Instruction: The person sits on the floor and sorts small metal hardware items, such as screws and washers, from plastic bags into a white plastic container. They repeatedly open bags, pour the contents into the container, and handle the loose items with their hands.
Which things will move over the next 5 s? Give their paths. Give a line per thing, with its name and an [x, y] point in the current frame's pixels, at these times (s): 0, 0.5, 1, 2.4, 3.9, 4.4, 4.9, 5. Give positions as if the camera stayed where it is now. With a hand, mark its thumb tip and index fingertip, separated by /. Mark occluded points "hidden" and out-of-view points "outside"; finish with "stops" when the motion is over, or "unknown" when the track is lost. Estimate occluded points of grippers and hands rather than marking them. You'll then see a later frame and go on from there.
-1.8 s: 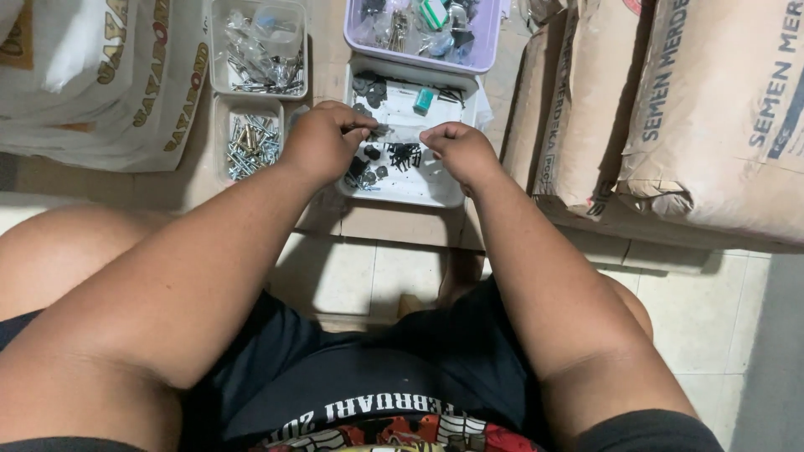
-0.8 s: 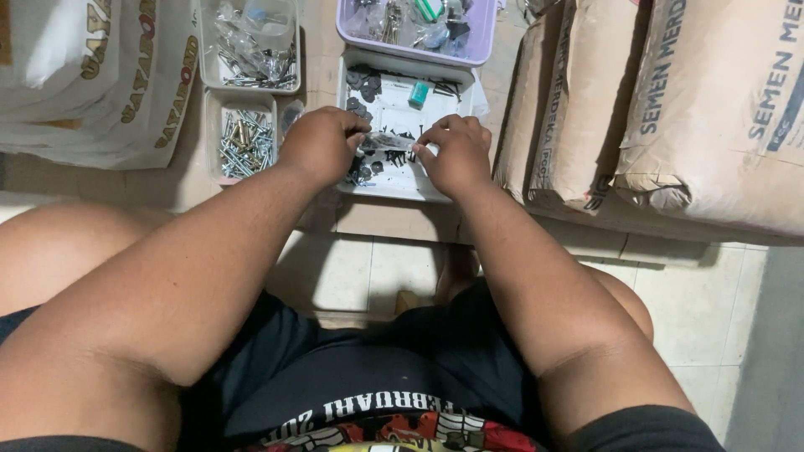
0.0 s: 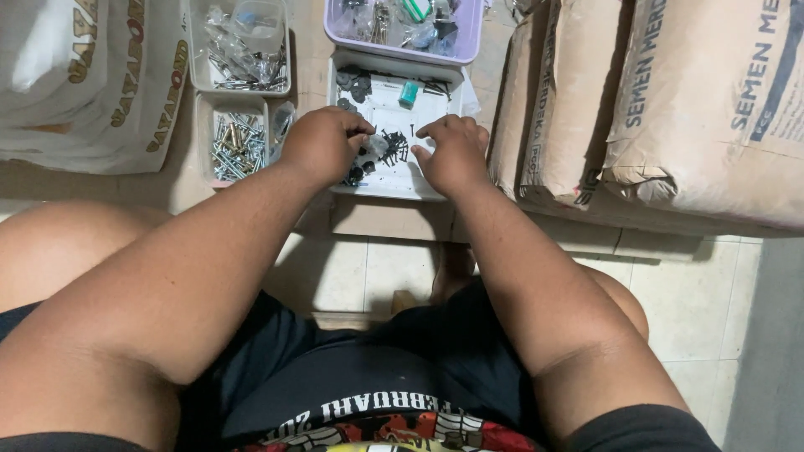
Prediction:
clear plastic bag: [374, 144] [394, 133] [388, 119] [382, 93] [381, 103] [378, 102] [299, 134] [296, 136]
left hand: [360, 132]/[366, 126] [371, 123]/[380, 116] [367, 113]/[365, 94] [307, 104]/[313, 103] [315, 127]/[319, 122] [313, 135]/[313, 125] [257, 152]/[255, 150] [261, 162]/[263, 161]
right hand: [419, 149]/[421, 137] [420, 149]/[421, 130] [407, 137]/[411, 135] [435, 118]/[423, 99] [414, 124]/[417, 91] [414, 109]/[424, 107] [572, 79]/[565, 65] [561, 81]/[561, 68]

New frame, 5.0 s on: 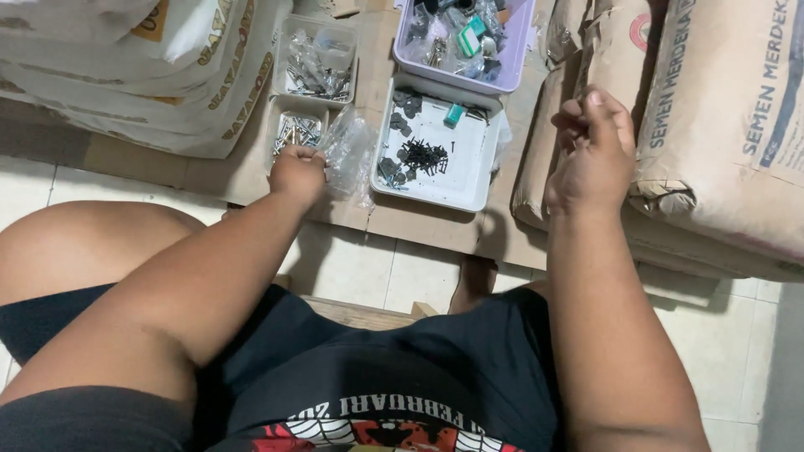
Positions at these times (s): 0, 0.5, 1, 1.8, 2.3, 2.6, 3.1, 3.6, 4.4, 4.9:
clear plastic bag: [344, 146] [352, 155] [355, 157] [344, 184] stops
left hand: [318, 157]/[319, 157] [345, 173]/[329, 168] [352, 167]/[333, 147] [384, 125]/[375, 91] [393, 123]/[386, 94] [387, 118]/[378, 83] [401, 126]/[378, 49] [384, 123]/[371, 59] [381, 99]/[368, 45] [366, 130]/[358, 42]
right hand: [594, 98]/[594, 90] [555, 100]/[559, 95] [520, 89]/[522, 84] [538, 96]/[541, 91] [533, 112]/[536, 106] [524, 95]/[530, 92] [501, 55]/[536, 44] [474, 85]/[500, 56] [464, 67]/[478, 54] [442, 36]/[448, 17]

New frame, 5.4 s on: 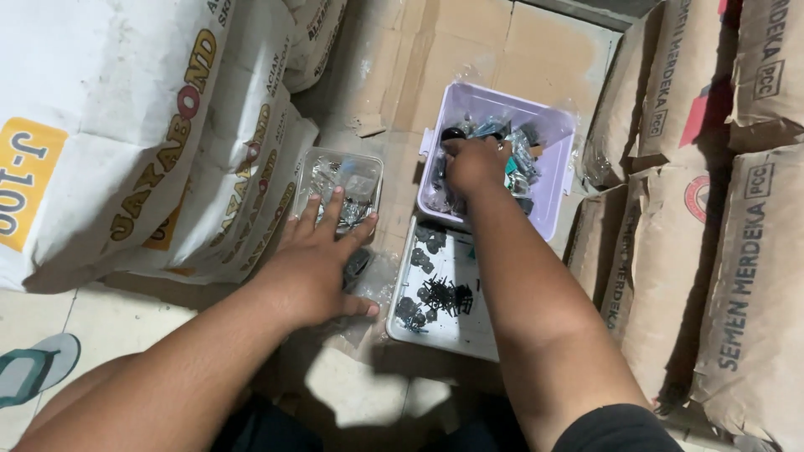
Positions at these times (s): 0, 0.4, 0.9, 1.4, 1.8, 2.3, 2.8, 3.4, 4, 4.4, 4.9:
small bag of black hardware: hidden hidden [477, 166] [504, 232] [485, 309] [446, 330] [454, 341] [471, 362] stops
left hand: [377, 315]/[371, 222] [378, 305]/[369, 222] [395, 295]/[389, 220] [466, 265]/[454, 203] [477, 335]/[476, 276] [449, 343]/[454, 286] [456, 365]/[461, 310] [459, 377]/[477, 334] [462, 379]/[482, 337] [461, 380]/[476, 334] [456, 374]/[466, 333]
right hand: [449, 158]/[445, 150] [461, 156]/[461, 157] [491, 151]/[496, 148] [536, 216]/[531, 212] [533, 316]/[528, 309] [497, 365]/[479, 347] [506, 356]/[499, 341] [526, 384]/[505, 369] [516, 375]/[514, 354] [514, 371]/[505, 355] [508, 383]/[502, 359]

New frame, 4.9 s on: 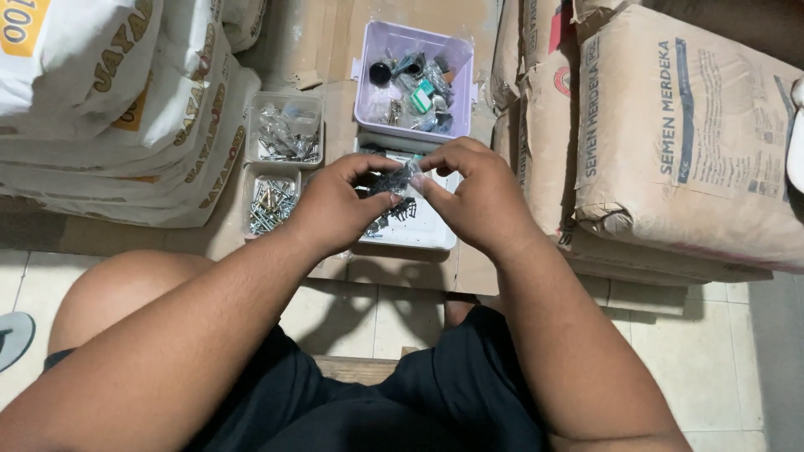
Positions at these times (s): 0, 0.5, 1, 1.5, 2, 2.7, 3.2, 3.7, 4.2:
left hand: [392, 196]/[395, 164] [392, 199]/[395, 161] [399, 198]/[400, 162] [401, 199]/[401, 159] [409, 203]/[404, 162] [405, 202]/[405, 166] [407, 199]/[405, 164] stops
right hand: [427, 179]/[420, 164] [428, 174]/[423, 164] [437, 168]/[433, 156] [441, 160]/[437, 148] [429, 170]/[425, 159] [432, 174]/[425, 167] [435, 169]/[433, 164] [435, 165]/[432, 163] [427, 164]/[422, 157]

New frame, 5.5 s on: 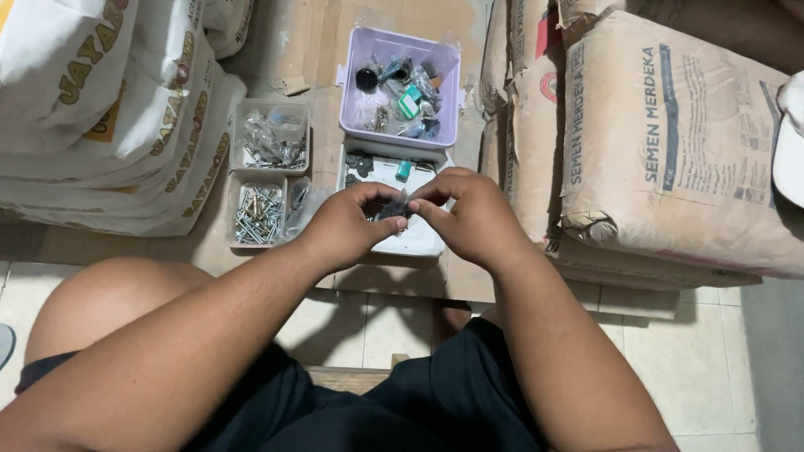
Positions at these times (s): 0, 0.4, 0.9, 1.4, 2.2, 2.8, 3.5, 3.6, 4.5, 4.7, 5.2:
small bag of black hardware: [396, 207] [422, 163] [383, 161] [356, 160] stops
small cloudy bag of dark screws: hidden hidden hidden hidden hidden [442, 80] [427, 84] [422, 92] [374, 211] [388, 218] [394, 209]
left hand: [398, 221]/[399, 196] [366, 215]/[336, 137] [308, 221]/[272, 125] [299, 219]/[269, 141] [316, 208]/[287, 129] [313, 216]/[287, 141] [382, 183]/[363, 122] [387, 172]/[369, 120] [376, 233]/[375, 207] [382, 239]/[382, 212] [391, 231]/[389, 210]
right hand: [417, 202]/[413, 194] [433, 157]/[434, 151] [392, 159]/[390, 158] [371, 162]/[370, 153] [421, 105]/[436, 81] [432, 86]/[448, 62] [447, 82]/[448, 65] [444, 90]/[447, 74] [415, 210]/[409, 188] [417, 218]/[421, 195] [429, 210]/[431, 203]

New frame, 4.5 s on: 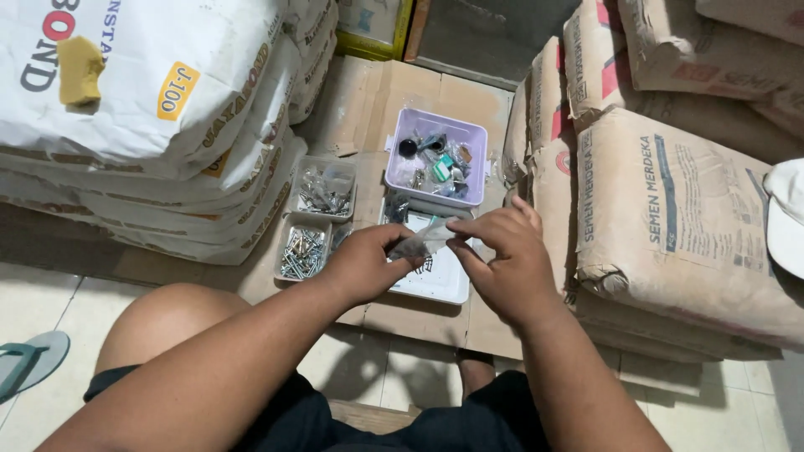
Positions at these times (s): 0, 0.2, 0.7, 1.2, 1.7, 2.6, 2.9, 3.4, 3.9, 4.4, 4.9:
small cloudy bag of dark screws: [420, 242] [430, 250] [434, 244] [432, 251] [434, 252] [434, 252] [437, 257] [437, 269] [440, 271] [435, 263] [434, 254]
left hand: [419, 261]/[418, 242] [422, 268]/[423, 247] [430, 263]/[428, 246] [424, 268]/[424, 248] [423, 270]/[425, 249] [418, 264]/[421, 244] [421, 268]/[427, 248] [425, 275]/[429, 257] [429, 281]/[432, 262] [427, 270]/[431, 253] [425, 262]/[431, 244]
right hand: [455, 242]/[452, 223] [455, 250]/[460, 231] [464, 246]/[466, 240] [459, 248]/[464, 232] [464, 246]/[469, 234] [457, 261]/[459, 260] [476, 256]/[455, 262] [458, 272]/[458, 285] [459, 282]/[457, 287] [451, 274]/[448, 271] [448, 260]/[445, 261]

